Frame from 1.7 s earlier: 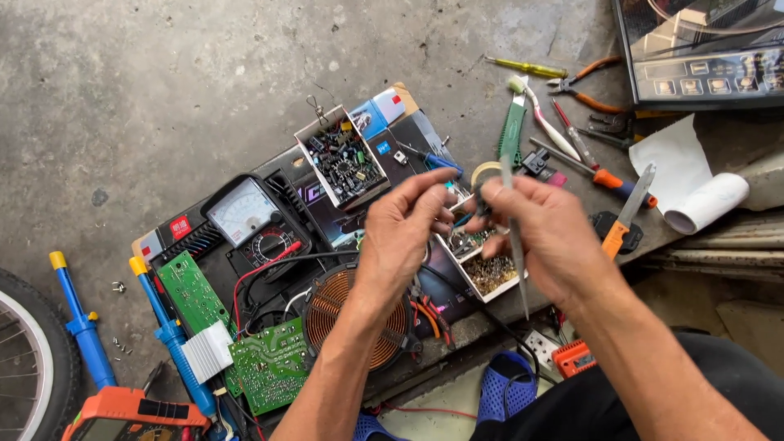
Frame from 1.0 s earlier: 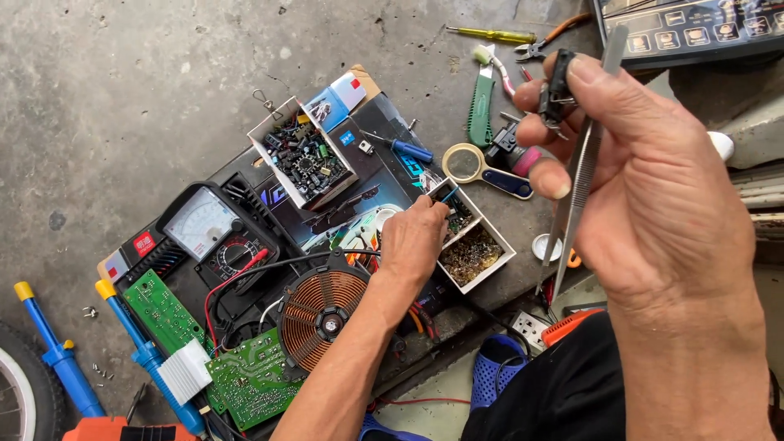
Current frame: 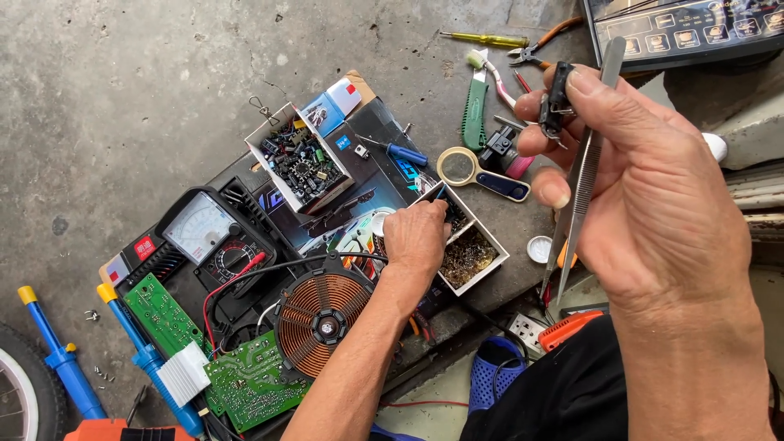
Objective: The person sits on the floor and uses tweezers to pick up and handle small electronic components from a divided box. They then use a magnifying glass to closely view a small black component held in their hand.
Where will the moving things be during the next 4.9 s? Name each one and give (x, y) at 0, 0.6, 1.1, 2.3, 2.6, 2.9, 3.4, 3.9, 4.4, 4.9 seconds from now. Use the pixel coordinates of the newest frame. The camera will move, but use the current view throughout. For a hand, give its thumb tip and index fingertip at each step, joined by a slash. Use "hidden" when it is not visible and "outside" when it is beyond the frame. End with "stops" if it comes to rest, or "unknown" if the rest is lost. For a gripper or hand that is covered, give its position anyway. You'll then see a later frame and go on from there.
metal tweezers: (586, 169) (586, 169) (532, 205) (526, 197) (537, 199) (543, 198) (549, 200) (517, 220) (502, 226) (499, 228)
small black electronic component with metal legs: (555, 100) (556, 104) (490, 165) (499, 147) (510, 149) (516, 153) (519, 151) (486, 174) (471, 183) (466, 185)
left hand: (448, 229)/(437, 223) (439, 226)/(433, 220) (366, 216)/(378, 196) (429, 211)/(432, 207) (427, 219)/(435, 226) (442, 218)/(437, 226) (449, 220)/(439, 210) (414, 249)/(414, 224) (398, 245)/(404, 224) (397, 245)/(406, 225)
right hand: (575, 79)/(560, 92) (575, 85)/(566, 99) (490, 153)/(488, 157) (500, 125)/(490, 125) (514, 124)/(506, 124) (516, 129)/(510, 133) (524, 130)/(516, 129) (486, 156)/(481, 157) (467, 164)/(463, 167) (463, 167)/(461, 168)

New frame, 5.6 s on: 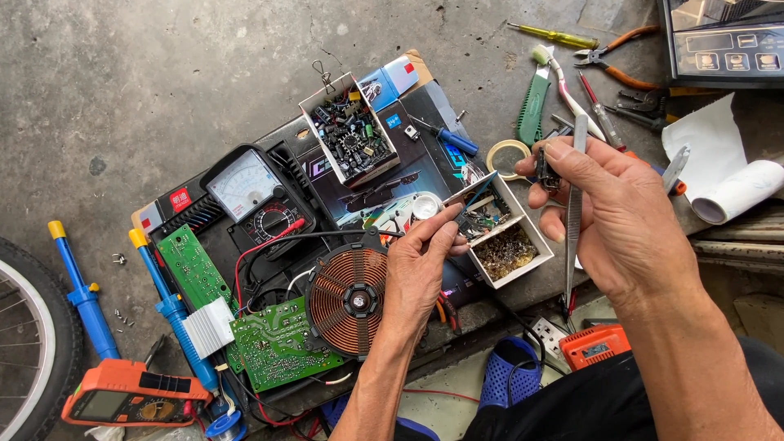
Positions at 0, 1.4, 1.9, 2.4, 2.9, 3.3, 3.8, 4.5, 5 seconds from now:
small black electronic component with metal legs: (546, 170) (542, 171) (539, 172) (534, 173) stops
left hand: (452, 225)/(460, 206) (451, 227)/(462, 209) (450, 224)/(462, 209) (461, 236)/(458, 210) (472, 243)/(465, 211) stops
right hand: (548, 150)/(544, 151) (544, 152)/(542, 155) (541, 152)/(538, 155) (536, 153)/(532, 157) (535, 153)/(530, 157) (535, 153)/(530, 157) (533, 153)/(527, 155) stops

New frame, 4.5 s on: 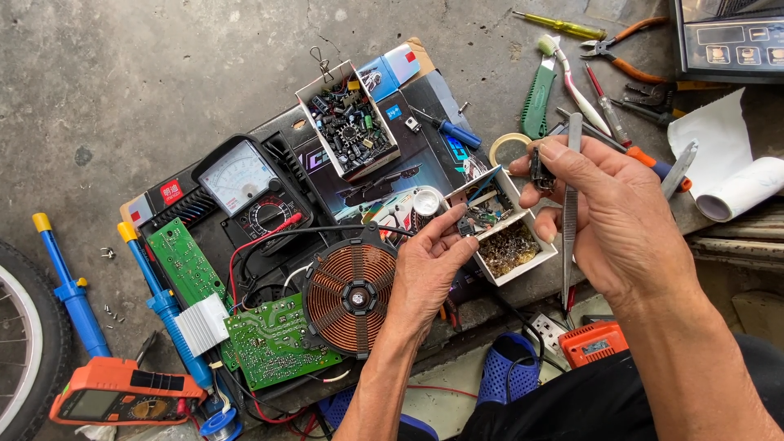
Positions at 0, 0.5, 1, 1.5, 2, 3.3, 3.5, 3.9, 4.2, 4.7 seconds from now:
metal tweezers: (570, 213) (568, 213) (555, 222) (539, 232) (534, 236) (534, 234) (538, 231) (540, 250) (534, 249) (528, 249)
small black electronic component with metal legs: (540, 169) (538, 170) (522, 181) (506, 198) (496, 201) (496, 204) (493, 204) (488, 203) (484, 202) (476, 203)
small black electronic component with metal legs: (466, 227) (466, 225) (462, 213) (466, 219) (462, 221) hidden hidden (469, 236) (451, 214) (446, 216)
left hand: (473, 240)/(464, 205) (472, 238)/(465, 203) (474, 227)/(464, 193) (460, 205)/(468, 199) (481, 216)/(484, 194) (488, 201)/(485, 195) (472, 202)/(469, 197) (475, 204)/(472, 198) (426, 196)/(455, 192) (415, 199)/(450, 192)
right hand: (543, 148)/(536, 150) (540, 152)/(531, 154) (537, 160)/(515, 168) (507, 189)/(493, 183) (507, 195)/(487, 184) (511, 201)/(495, 191) (514, 198)/(502, 189) (484, 202)/(483, 199) stops

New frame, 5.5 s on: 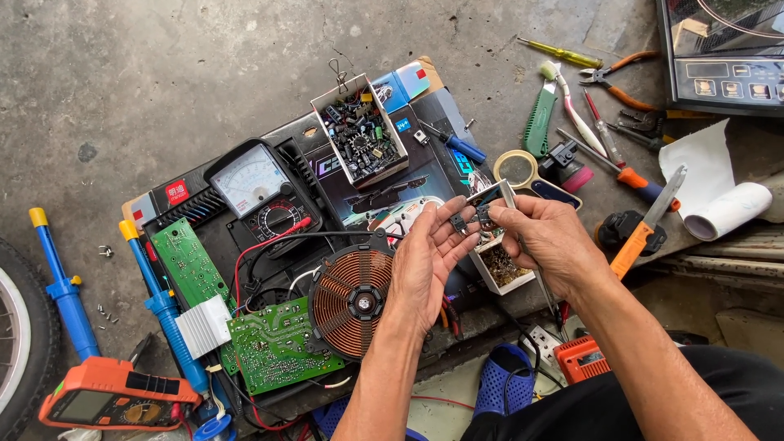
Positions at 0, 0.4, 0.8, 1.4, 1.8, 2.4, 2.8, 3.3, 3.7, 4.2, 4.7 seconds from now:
metal tweezers: (532, 257) (532, 256) (533, 256) (533, 255) (532, 256) hidden hidden hidden hidden outside outside
magnifying glass with cream rim and blue handle: (534, 183) (534, 183) (534, 183) (534, 183) (534, 183) (534, 183) (534, 183) (560, 210) outside outside outside
small black electronic component with metal legs: (484, 214) (484, 215) (485, 216) (485, 215) (485, 216) (460, 271) (440, 319) (406, 395) (412, 398) hidden hidden
small black electronic component with metal legs: (458, 223) (460, 224) (461, 224) (462, 224) (463, 224) (451, 246) (406, 295) (394, 407) (400, 410) hidden hidden
left hand: (429, 204)/(462, 201) (431, 205)/(464, 202) (433, 206)/(466, 204) (435, 206)/(467, 204) (437, 207)/(468, 204) (450, 222)/(452, 219) (399, 287)/(401, 269) (410, 428)/(399, 357) (418, 435)/(407, 363) outside/(402, 372) outside/(402, 376)
right hand: (492, 214)/(489, 213) (493, 211)/(489, 212) (494, 212)/(489, 216) (492, 211)/(487, 212) (491, 214)/(487, 211) (508, 190)/(511, 194) (541, 202)/(556, 187) (555, 196)/(570, 203) (569, 336)/(563, 313) outside outside

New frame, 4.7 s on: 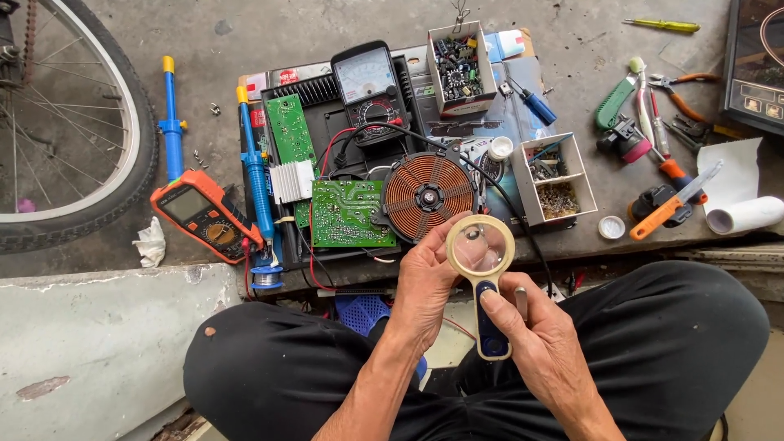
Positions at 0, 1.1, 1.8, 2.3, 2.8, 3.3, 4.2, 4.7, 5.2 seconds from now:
metal tweezers: (521, 303) (513, 304) (512, 306) (510, 305) (509, 305) (600, 218) (512, 253) (507, 265) (502, 264)
magnifying glass with cream rim and blue handle: (486, 283) (480, 278) (480, 281) (478, 281) (477, 282) (589, 167) (596, 161) stops
small black electronic component with metal legs: hidden hidden hidden hidden hidden (459, 231) (459, 246) (463, 249) (467, 248)
left hand: (482, 246)/(474, 217) (474, 237)/(470, 216) (475, 239)/(471, 216) (474, 240)/(469, 217) (475, 237)/(468, 216) (458, 238)/(460, 215) (448, 232)/(464, 223) (451, 237)/(466, 225) (463, 238)/(468, 223)
right hand: (488, 298)/(481, 298) (483, 299)/(483, 303) (482, 302)/(479, 299) (480, 300)/(478, 302) (478, 300)/(478, 299) (589, 166)/(593, 177) (489, 248)/(484, 238) (479, 259)/(486, 242) (473, 260)/(483, 250)

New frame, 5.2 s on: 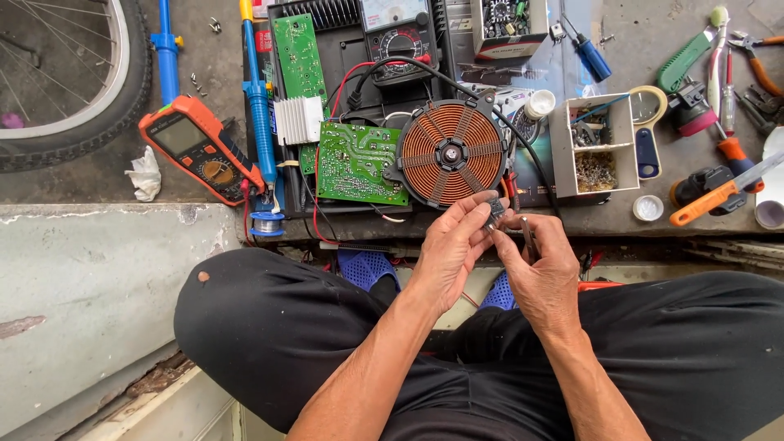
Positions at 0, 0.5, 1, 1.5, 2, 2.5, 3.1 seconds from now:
metal tweezers: (528, 240) (522, 226) (523, 234) (524, 247) (556, 214) (604, 204) (520, 294)
small black electronic component with metal legs: (497, 208) (500, 205) (502, 205) (501, 211) (542, 200) (584, 185) (492, 263)
left hand: (487, 207)/(494, 190) (491, 205)/(498, 187) (492, 204)/(498, 189) (491, 207)/(500, 193) (527, 201)/(539, 189) (586, 88)/(597, 85) (476, 269)/(483, 249)
right hand: (495, 232)/(508, 223) (499, 230)/(499, 227) (501, 229)/(504, 219) (500, 225)/(508, 219) (535, 212)/(528, 216) (586, 191)/(578, 189) (491, 285)/(502, 257)

